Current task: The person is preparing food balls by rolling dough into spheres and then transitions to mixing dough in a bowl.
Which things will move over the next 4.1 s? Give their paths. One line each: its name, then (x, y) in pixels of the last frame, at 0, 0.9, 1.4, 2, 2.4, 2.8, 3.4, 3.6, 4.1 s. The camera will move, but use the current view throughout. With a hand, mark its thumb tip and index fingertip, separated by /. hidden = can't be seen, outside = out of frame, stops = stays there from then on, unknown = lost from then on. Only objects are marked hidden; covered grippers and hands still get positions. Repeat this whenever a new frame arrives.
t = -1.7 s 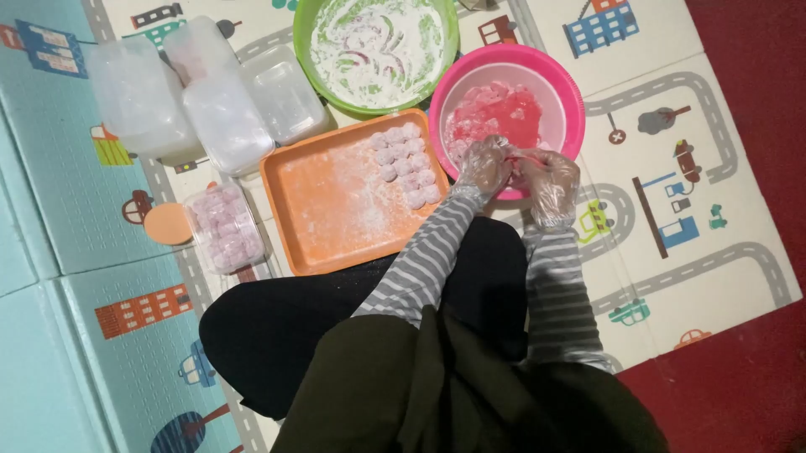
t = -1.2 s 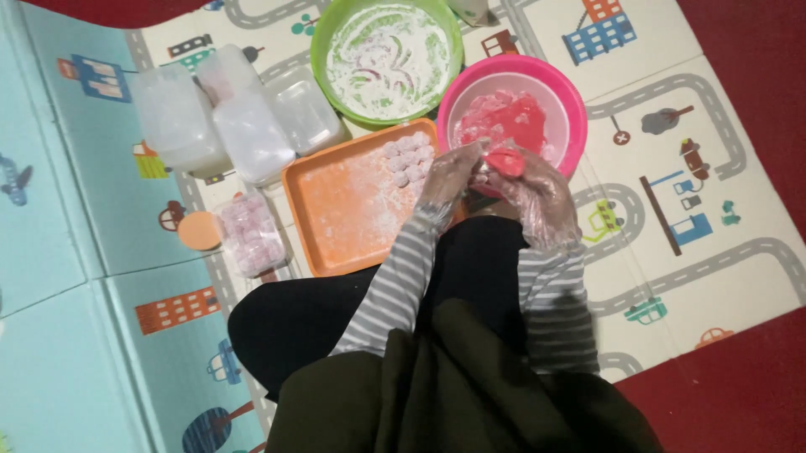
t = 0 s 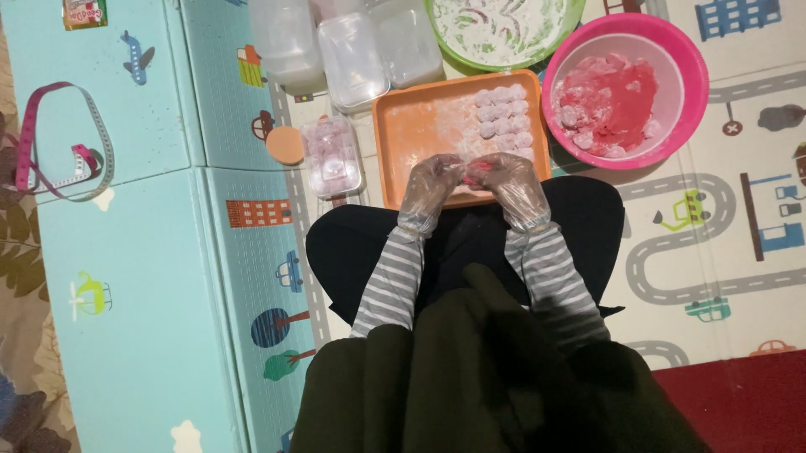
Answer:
small piece of pink dough: (479, 170) (476, 169) (484, 159) (462, 169) (464, 166) (469, 162) (476, 158) (467, 153) (459, 163)
right hand: (460, 173)/(466, 158) (487, 161)/(494, 154) (485, 151)/(491, 150) (467, 173)/(481, 143) (457, 175)/(461, 150) (483, 160)/(491, 144) (488, 144)/(496, 137) (470, 156)/(469, 137) (451, 169)/(454, 146)

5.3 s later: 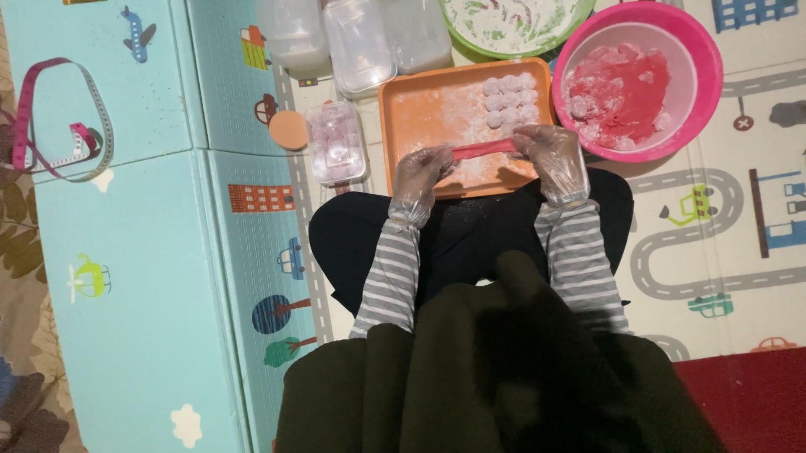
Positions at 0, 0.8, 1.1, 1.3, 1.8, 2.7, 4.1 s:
small piece of pink dough: (484, 150) (466, 148) (474, 151) (475, 155) (480, 145) (465, 146) (476, 151)
left hand: (451, 149)/(446, 146) (459, 143)/(458, 138) (465, 141)/(465, 139) (468, 151)/(461, 144) (461, 145)/(452, 137) (477, 143)/(466, 136) (457, 149)/(449, 147)
right hand: (509, 140)/(513, 123) (485, 156)/(494, 112) (464, 161)/(470, 135) (456, 163)/(465, 142) (498, 139)/(506, 122) (475, 170)/(473, 125) (500, 148)/(502, 130)

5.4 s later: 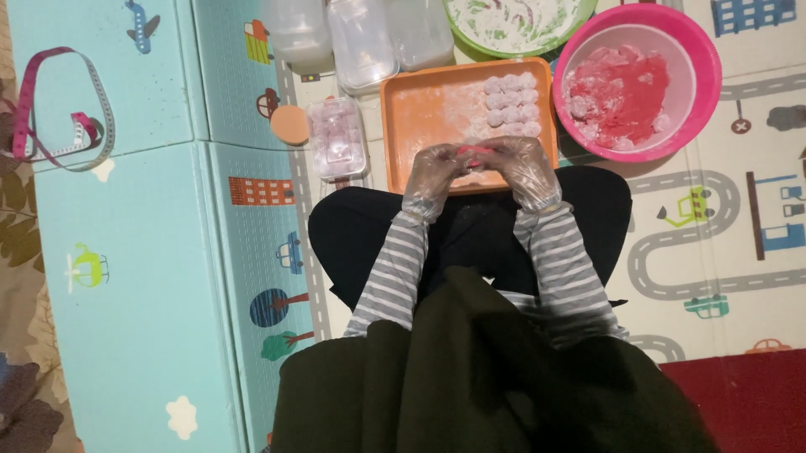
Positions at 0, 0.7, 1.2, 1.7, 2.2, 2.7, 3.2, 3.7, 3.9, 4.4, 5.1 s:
small piece of pink dough: (474, 154) (482, 150) (483, 148) (481, 141) (468, 143) (478, 153) (478, 149) (476, 150) (477, 150) (452, 147) (468, 152)
left hand: (476, 154)/(468, 144) (461, 148)/(455, 143) (457, 144)/(452, 142) (469, 142)/(467, 143) (467, 145)/(460, 138) (469, 148)/(464, 145) (459, 145)/(452, 143) (450, 145)/(446, 143) (456, 148)/(451, 146) (466, 145)/(458, 143) (473, 153)/(463, 146)
right hand: (459, 160)/(468, 139) (499, 148)/(507, 132) (508, 148)/(514, 134) (491, 148)/(485, 128) (490, 145)/(494, 124) (467, 154)/(475, 135) (496, 145)/(502, 130) (497, 146)/(502, 132) (491, 144)/(497, 130) (472, 163)/(464, 132) (459, 159)/(464, 137)

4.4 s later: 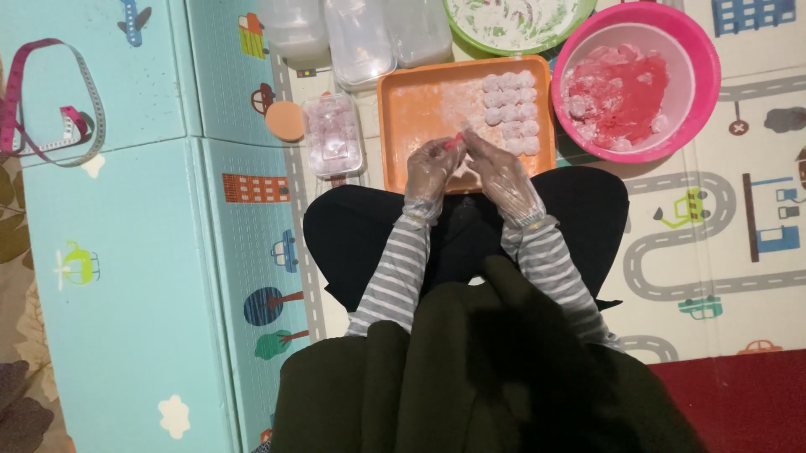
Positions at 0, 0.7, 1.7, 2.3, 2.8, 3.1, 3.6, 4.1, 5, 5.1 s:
small piece of pink dough: (451, 145) (467, 150) (473, 146) (458, 138) (464, 147) (465, 149) (473, 147) (476, 145) (455, 142) (456, 144)
right hand: (471, 161)/(463, 130) (457, 157)/(463, 135) (494, 142)/(501, 125) (463, 145)/(460, 118) (453, 156)/(459, 132) (466, 145)/(471, 130) (494, 145)/(496, 120) (500, 146)/(499, 121) (471, 160)/(461, 126) (474, 155)/(472, 123)

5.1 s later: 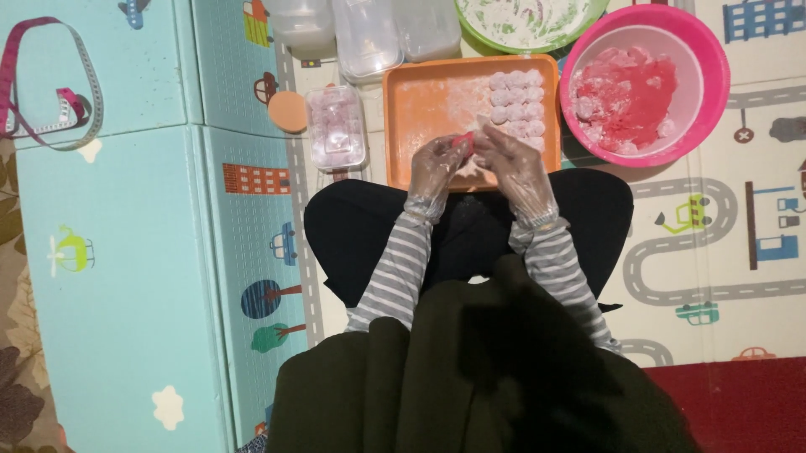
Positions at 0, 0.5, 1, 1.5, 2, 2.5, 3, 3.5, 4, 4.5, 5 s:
small piece of pink dough: (465, 142) (466, 151) (480, 149) (484, 146) (487, 141) (464, 139) (470, 155) (476, 150) (480, 145) (483, 142) (472, 142)
right hand: (483, 155)/(482, 122) (461, 163)/(462, 138) (493, 147)/(500, 129) (508, 144)/(514, 126) (502, 133)/(506, 125) (486, 147)/(491, 122) (459, 160)/(463, 141) (480, 147)/(486, 129) (498, 142)/(504, 124) (505, 138)/(512, 120) (477, 153)/(483, 118)

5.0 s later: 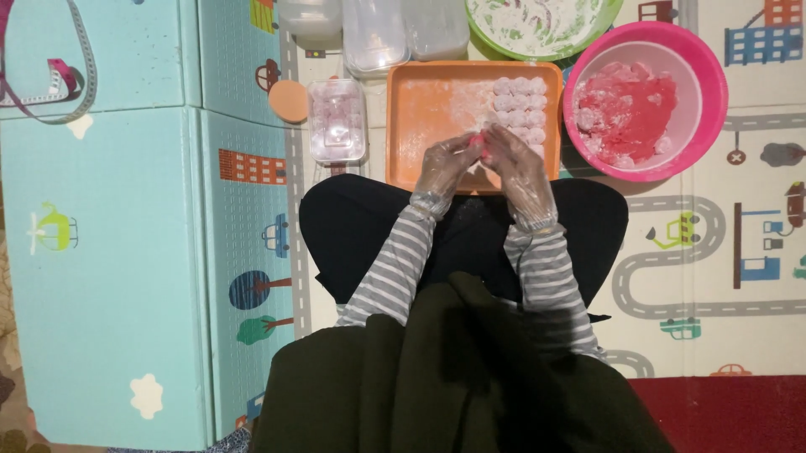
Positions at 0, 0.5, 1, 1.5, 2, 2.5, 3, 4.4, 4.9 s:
small piece of pink dough: (480, 145) (481, 153) (489, 152) (493, 151) (495, 138) (483, 145) (487, 149) (485, 136) (489, 141)
left hand: (485, 138)/(476, 134) (492, 158)/(484, 145) (476, 150)/(474, 144) (473, 149)/(470, 142) (488, 136)/(480, 133) (489, 142)/(481, 139) (480, 148)/(474, 139) (489, 135)/(479, 132) (494, 142)/(486, 131)
right hand: (485, 156)/(493, 121) (464, 158)/(477, 135) (493, 158)/(504, 133) (507, 159)/(517, 134) (505, 152)/(508, 120) (485, 157)/(502, 121) (494, 147)/(500, 131) (495, 158)/(496, 116) (473, 155)/(490, 122)

